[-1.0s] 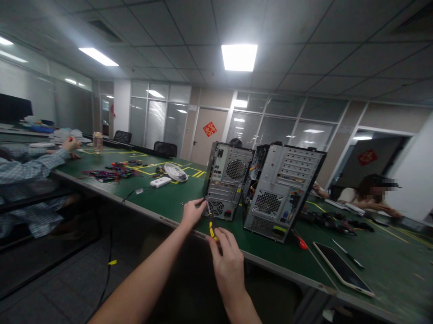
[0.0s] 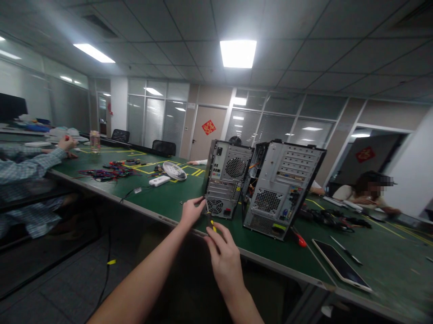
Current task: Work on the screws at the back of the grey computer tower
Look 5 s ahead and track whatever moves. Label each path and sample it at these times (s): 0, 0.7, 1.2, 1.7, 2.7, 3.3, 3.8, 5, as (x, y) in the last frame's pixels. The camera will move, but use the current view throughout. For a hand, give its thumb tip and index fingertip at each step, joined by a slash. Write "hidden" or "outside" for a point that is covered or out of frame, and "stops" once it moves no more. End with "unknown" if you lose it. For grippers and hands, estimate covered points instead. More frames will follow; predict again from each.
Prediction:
right hand: (210, 237)/(205, 228) (210, 236)/(205, 228) (208, 234)/(208, 227) (209, 234)/(209, 228) (211, 234)/(206, 227) (212, 233)/(211, 227) (212, 233)/(211, 227) (215, 231)/(213, 223)

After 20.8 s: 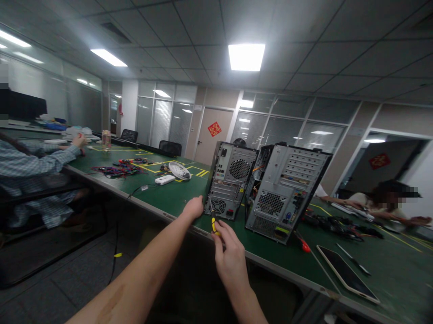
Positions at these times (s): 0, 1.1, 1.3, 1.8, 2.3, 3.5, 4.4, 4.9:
right hand: (217, 234)/(212, 222) (214, 236)/(207, 228) (215, 237)/(207, 226) (214, 234)/(213, 226) (214, 235)/(211, 225) (216, 236)/(210, 225) (219, 237)/(207, 224) (215, 239)/(204, 227)

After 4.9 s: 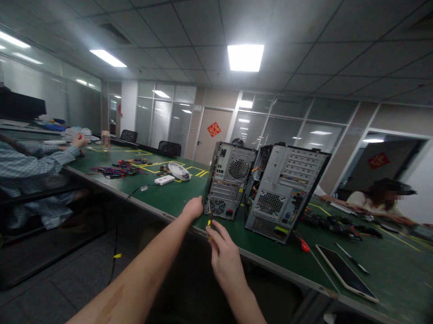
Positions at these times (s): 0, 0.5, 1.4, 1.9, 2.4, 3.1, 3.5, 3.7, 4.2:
right hand: (214, 240)/(203, 227) (213, 241)/(202, 228) (215, 241)/(203, 227) (211, 239)/(205, 226) (213, 236)/(208, 225) (212, 235)/(209, 224) stops

